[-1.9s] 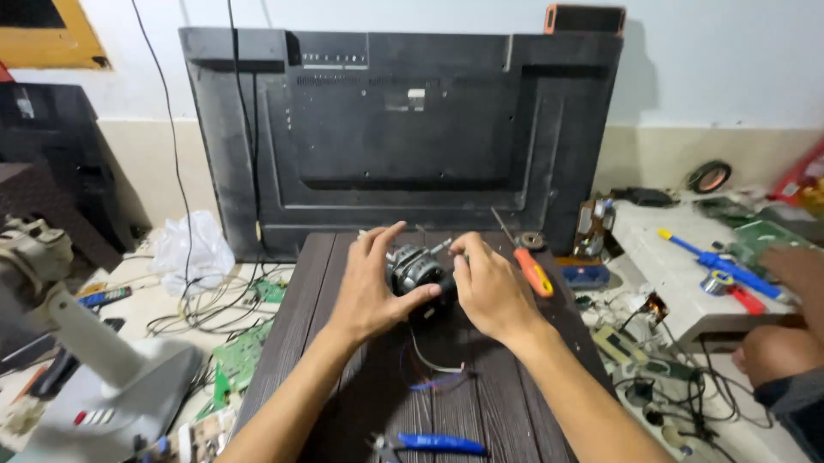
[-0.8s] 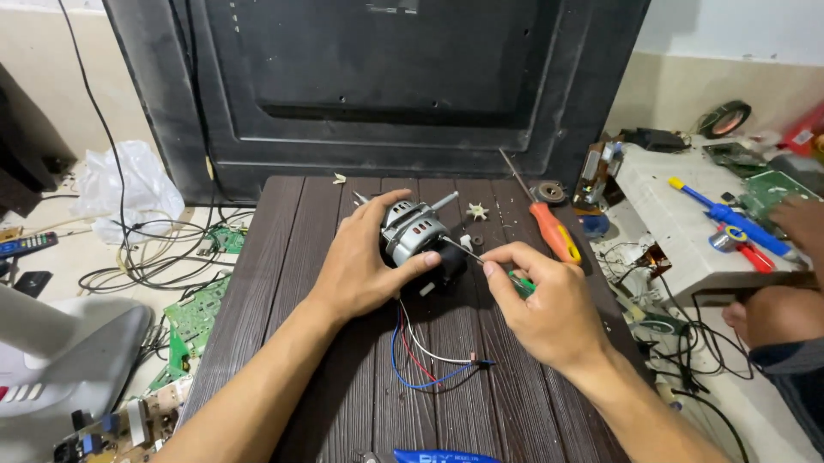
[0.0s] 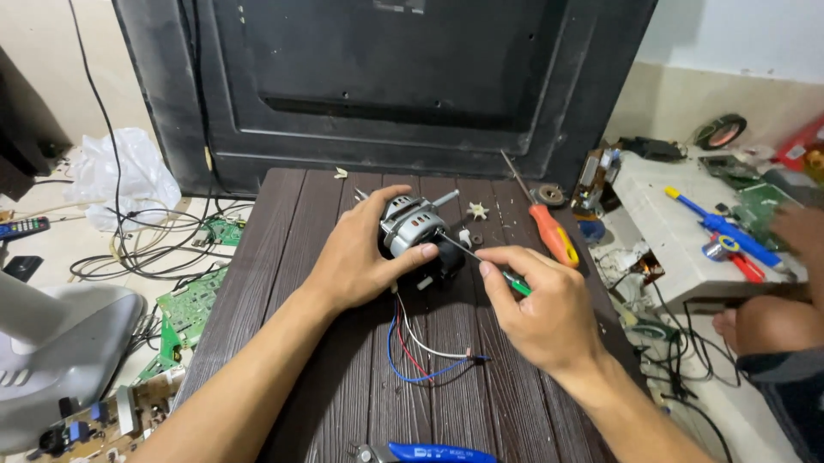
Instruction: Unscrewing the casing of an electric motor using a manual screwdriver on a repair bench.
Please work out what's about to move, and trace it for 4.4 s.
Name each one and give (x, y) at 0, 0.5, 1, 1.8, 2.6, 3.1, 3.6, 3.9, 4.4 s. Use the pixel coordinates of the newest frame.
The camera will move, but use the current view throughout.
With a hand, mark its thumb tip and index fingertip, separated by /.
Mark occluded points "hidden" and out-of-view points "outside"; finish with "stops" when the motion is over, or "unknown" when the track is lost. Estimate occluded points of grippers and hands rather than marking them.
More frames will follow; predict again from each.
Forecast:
green-handled screwdriver: (514, 282) (520, 280) (495, 266) (465, 243) (457, 238) (462, 230) (468, 256) (467, 259) (485, 250)
left hand: (437, 251)/(409, 182) (438, 252)/(410, 181) (435, 277)/(415, 183) (418, 262)/(404, 183) (435, 265)/(420, 189) (429, 260)/(411, 187) (416, 271)/(417, 193) (414, 272)/(418, 197) (414, 276)/(409, 194)
right hand: (485, 263)/(476, 261) (490, 264)/(479, 259) (493, 260)/(478, 265) (466, 250)/(490, 283) (467, 239)/(486, 277) (474, 236)/(490, 246) (480, 262)/(470, 277) (480, 261)/(466, 276) (495, 250)/(490, 239)

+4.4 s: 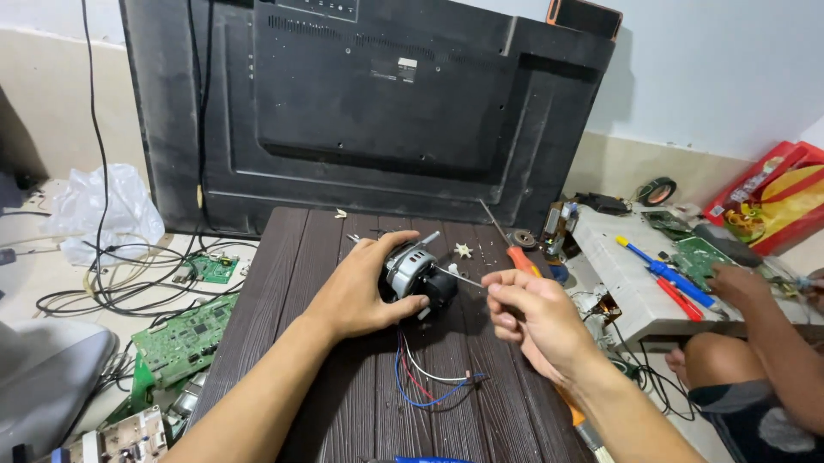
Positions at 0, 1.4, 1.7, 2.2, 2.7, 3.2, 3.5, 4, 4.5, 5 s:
green-handled screwdriver: (479, 284) (513, 320) (493, 304) (514, 311) (515, 315) (514, 317) (522, 330) (493, 331) stops
right hand: (489, 284)/(484, 275) (494, 312)/(495, 317) (495, 309)/(491, 301) (496, 310)/(488, 301) (493, 315)/(486, 307) (492, 316)/(485, 294) (495, 320)/(487, 308) (470, 331)/(459, 317) (467, 330)/(457, 315) (465, 334)/(451, 317)

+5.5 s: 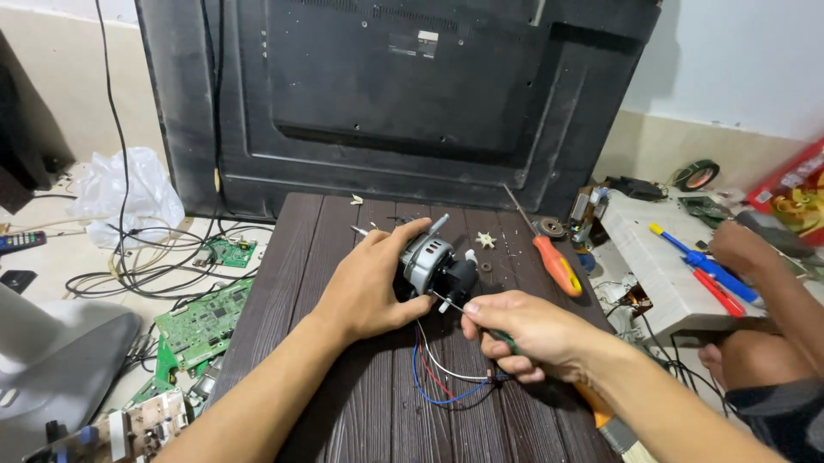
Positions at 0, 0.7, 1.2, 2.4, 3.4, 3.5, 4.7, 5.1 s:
green-handled screwdriver: (498, 336) (445, 294) (445, 295) (518, 315) (518, 309) (529, 319) (523, 313) (517, 312)
right hand: (470, 307)/(475, 337) (460, 305)/(492, 321) (460, 297)/(491, 310) (484, 320)/(484, 299) (494, 316)/(495, 290) (496, 312)/(498, 292) (501, 315)/(494, 308) (504, 321)/(493, 313)

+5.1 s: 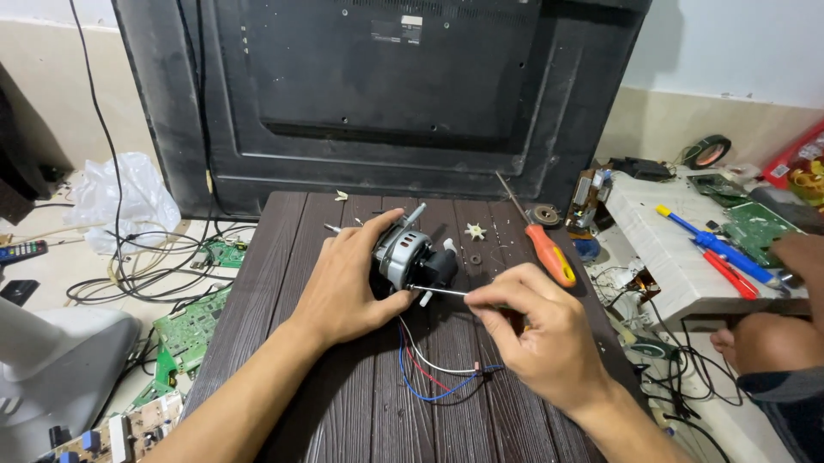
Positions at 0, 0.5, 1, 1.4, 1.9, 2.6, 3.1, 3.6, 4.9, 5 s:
green-handled screwdriver: (497, 304) (513, 301) (536, 296) (534, 301) (531, 303) (567, 285) (570, 288) (572, 286) (525, 294) (519, 292)
left hand: (406, 298)/(396, 214) (410, 294)/(416, 269) (413, 289)/(410, 288) (412, 291)/(416, 286) (415, 286)/(414, 286) (430, 287)/(422, 289) (425, 284)/(421, 288) (423, 280)/(422, 283) (436, 298)/(399, 210) (436, 296)/(403, 215)
right hand: (485, 314)/(472, 305) (492, 310)/(486, 299) (508, 292)/(505, 282) (504, 301)/(502, 296) (502, 301)/(499, 300) (535, 269)/(528, 270) (539, 271)/(533, 272) (540, 268)/(535, 271) (498, 285)/(494, 282) (494, 284)/(488, 280)

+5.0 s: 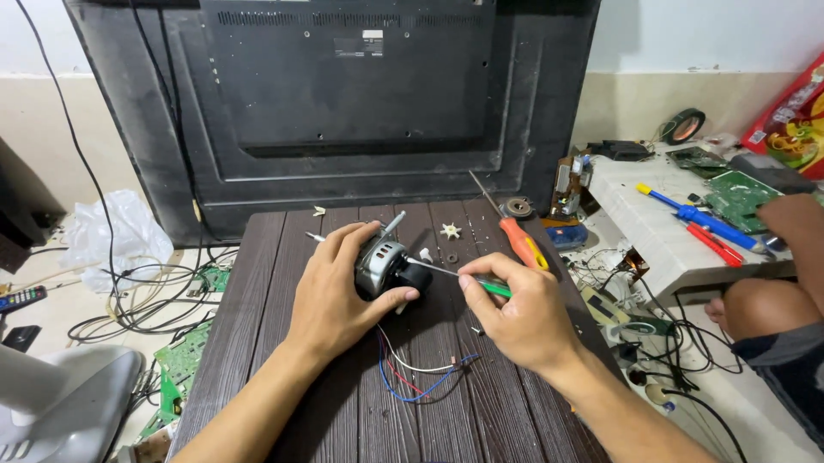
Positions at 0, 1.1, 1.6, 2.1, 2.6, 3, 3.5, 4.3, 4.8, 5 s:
green-handled screwdriver: (492, 287) (488, 278) (458, 302) (484, 278) (492, 300) (469, 292) (487, 298) (461, 285) (462, 285) (495, 291)
left hand: (415, 299)/(376, 226) (412, 289)/(376, 226) (414, 295)/(376, 228) (414, 297)/(379, 228) (409, 294)/(387, 231) (401, 285)/(389, 234) (403, 287)/(394, 234) (400, 277)/(414, 251) stops
right hand: (467, 282)/(462, 279) (465, 284)/(459, 261) (462, 296)/(452, 273) (498, 282)/(470, 264) (469, 294)/(453, 279) (476, 286)/(455, 279) (451, 290)/(448, 266) (468, 279)/(457, 273) (465, 280)/(462, 264) (462, 281)/(464, 263)

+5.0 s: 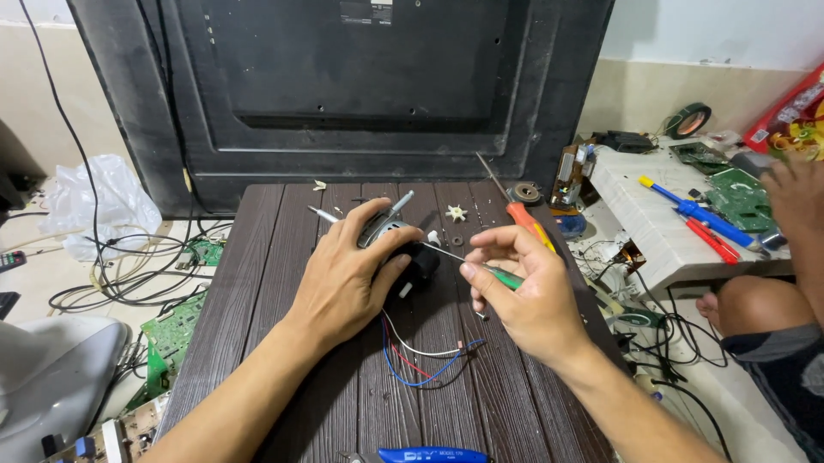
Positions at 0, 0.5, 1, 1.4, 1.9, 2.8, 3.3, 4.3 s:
green-handled screwdriver: (502, 275) (506, 266) (489, 278) (491, 270) (451, 243) (485, 254) (518, 224) (521, 260)
left hand: (405, 259)/(418, 232) (405, 256)/(417, 225) (404, 257)/(416, 226) (409, 263)/(407, 203) (409, 269)/(399, 204) (410, 274)/(404, 209) (391, 248)/(394, 209) (376, 280)/(397, 201)
right hand: (469, 264)/(472, 245) (470, 264)/(483, 245) (469, 284)/(455, 261) (462, 270)/(454, 258) (419, 243)/(419, 241) (469, 271)/(480, 273) (509, 240)/(502, 218) (498, 265)/(491, 243)

